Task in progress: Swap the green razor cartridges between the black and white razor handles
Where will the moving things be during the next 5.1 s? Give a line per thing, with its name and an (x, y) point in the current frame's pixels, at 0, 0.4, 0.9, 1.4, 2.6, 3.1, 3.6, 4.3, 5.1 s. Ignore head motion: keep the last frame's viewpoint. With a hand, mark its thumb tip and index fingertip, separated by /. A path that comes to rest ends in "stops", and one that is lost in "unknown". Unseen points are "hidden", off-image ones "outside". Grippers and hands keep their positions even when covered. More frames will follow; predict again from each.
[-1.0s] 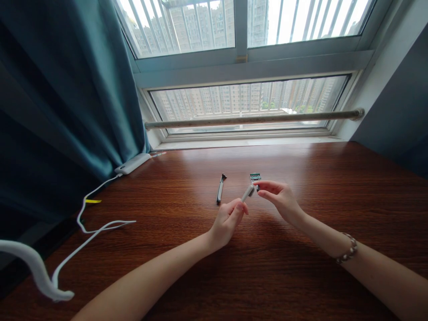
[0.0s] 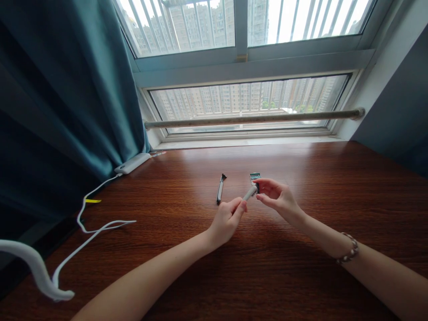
green razor cartridge: (256, 188) (267, 215) (265, 217) (254, 199) (258, 194) stops
right hand: (257, 197)/(254, 183) (258, 192)/(256, 188) (266, 220)/(266, 213) (256, 210)/(253, 192) (261, 205)/(257, 176) (260, 205)/(257, 174) (261, 203)/(262, 170) stops

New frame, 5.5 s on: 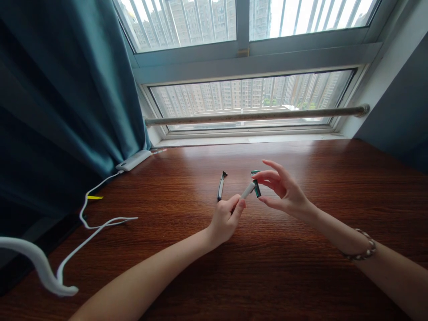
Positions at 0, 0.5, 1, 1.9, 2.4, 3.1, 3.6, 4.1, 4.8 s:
left hand: (244, 202)/(245, 211) (242, 202)/(244, 210) (247, 209)/(248, 217) (239, 194)/(244, 207) (240, 196)/(246, 209) (243, 201)/(247, 213) (242, 201)/(246, 212) (244, 203)/(246, 213) (245, 203)/(247, 214)
right hand: (262, 201)/(265, 163) (263, 201)/(265, 161) (262, 203)/(262, 163) (263, 197)/(265, 162) (264, 189)/(260, 166) (259, 191)/(254, 183) (259, 191)/(252, 186) (263, 187)/(259, 183) (260, 191)/(256, 184)

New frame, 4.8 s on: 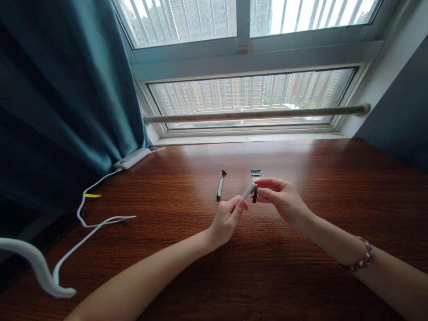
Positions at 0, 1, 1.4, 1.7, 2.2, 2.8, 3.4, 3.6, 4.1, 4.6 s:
white toothbrush with dark bristles: (241, 200) (238, 198) (238, 197) (241, 199) (242, 202) (234, 219) (258, 234) (255, 233) stops
green razor cartridge: (255, 195) (257, 187) (257, 185) (257, 186) (255, 192) (268, 172) (267, 171) (268, 172) (270, 168) (264, 173)
green razor cartridge: (255, 170) (255, 170) (255, 170) (255, 170) (255, 170) (255, 170) (255, 170) (255, 170) (256, 169) (246, 182)
clear plastic cartridge tray: (256, 174) (256, 174) (256, 174) (256, 174) (256, 174) (256, 174) (256, 174) (256, 174) (256, 172) (247, 186)
left hand: (244, 202)/(246, 213) (240, 198)/(244, 209) (239, 197)/(244, 209) (244, 201)/(245, 213) (244, 202)/(248, 212) (246, 201)/(244, 213) (274, 228)/(266, 228) (270, 207)/(261, 210) (262, 181)/(254, 170) (259, 196)/(245, 183)
right hand: (259, 190)/(256, 183) (261, 187)/(259, 185) (261, 187)/(259, 182) (260, 191)/(258, 184) (256, 195)/(253, 190) (274, 171)/(274, 171) (273, 174)/(272, 172) (274, 172)/(272, 171) (277, 168)/(276, 168) (259, 200)/(254, 198)

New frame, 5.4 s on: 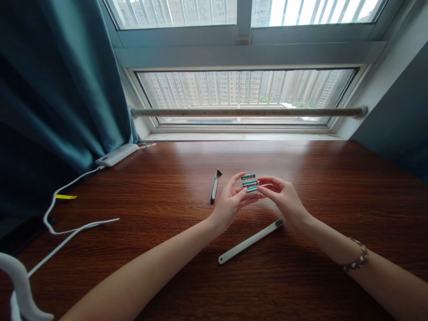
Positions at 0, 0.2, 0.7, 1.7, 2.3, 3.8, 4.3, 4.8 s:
green razor cartridge: (250, 184) (252, 184) (251, 183) (250, 186) (250, 186) (254, 196) (272, 191) (273, 190)
green razor cartridge: (248, 177) (250, 176) (249, 176) (250, 179) (250, 180) (261, 185) (277, 171) (261, 186)
clear plastic cartridge tray: (250, 184) (252, 184) (251, 183) (250, 186) (251, 187) (254, 197) (272, 192) (273, 191)
left hand: (250, 188)/(246, 174) (253, 191)/(248, 174) (255, 194)/(246, 173) (259, 199)/(248, 174) (258, 199)/(248, 175) (255, 208)/(251, 190) (273, 201)/(268, 185) (267, 196)/(260, 178)
right hand: (259, 188)/(258, 181) (259, 189)/(258, 182) (260, 188)/(259, 182) (258, 192)/(257, 192) (258, 194)/(251, 192) (263, 183)/(262, 186) (281, 170)/(280, 171) (267, 185)/(262, 186)

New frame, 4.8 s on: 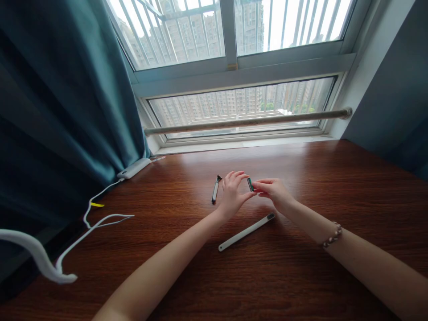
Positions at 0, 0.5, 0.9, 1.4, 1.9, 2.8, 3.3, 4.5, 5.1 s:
white toothbrush with dark bristles: (247, 232) (246, 233) (283, 254) (269, 202) (268, 205) (269, 203) (269, 209) stops
green razor cartridge: (250, 185) (240, 202) (241, 200) (241, 202) (242, 204) (245, 207) (247, 213) (245, 208) (243, 207)
left hand: (255, 193)/(249, 178) (245, 208)/(242, 195) (245, 207)/(242, 195) (245, 209)/(242, 197) (247, 214)/(244, 200) (249, 218)/(247, 202) (251, 223)/(250, 206) (248, 216)/(250, 208) (248, 213)/(250, 213)
right hand: (254, 183)/(252, 185) (248, 216)/(250, 223) (272, 235)/(275, 238) (270, 205)/(259, 197) (272, 211)/(256, 201) (271, 209)/(258, 198) (269, 211)/(254, 201) stops

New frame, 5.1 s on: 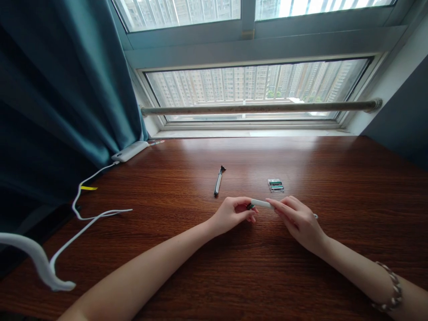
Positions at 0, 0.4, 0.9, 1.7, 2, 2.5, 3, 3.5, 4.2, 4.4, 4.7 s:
green razor cartridge: (251, 206) (251, 206) (250, 204) (248, 200) (247, 197) (247, 196) (252, 206) (254, 211) (254, 206) (254, 207) hidden
left hand: (257, 214)/(259, 213) (257, 212)/(261, 211) (254, 210)/(262, 202) (249, 203)/(256, 190) (249, 203)/(252, 189) (245, 196)/(251, 198) (251, 206)/(252, 206) (253, 211)/(260, 209) (258, 211)/(263, 211) (257, 212)/(262, 208) (256, 213)/(260, 203)

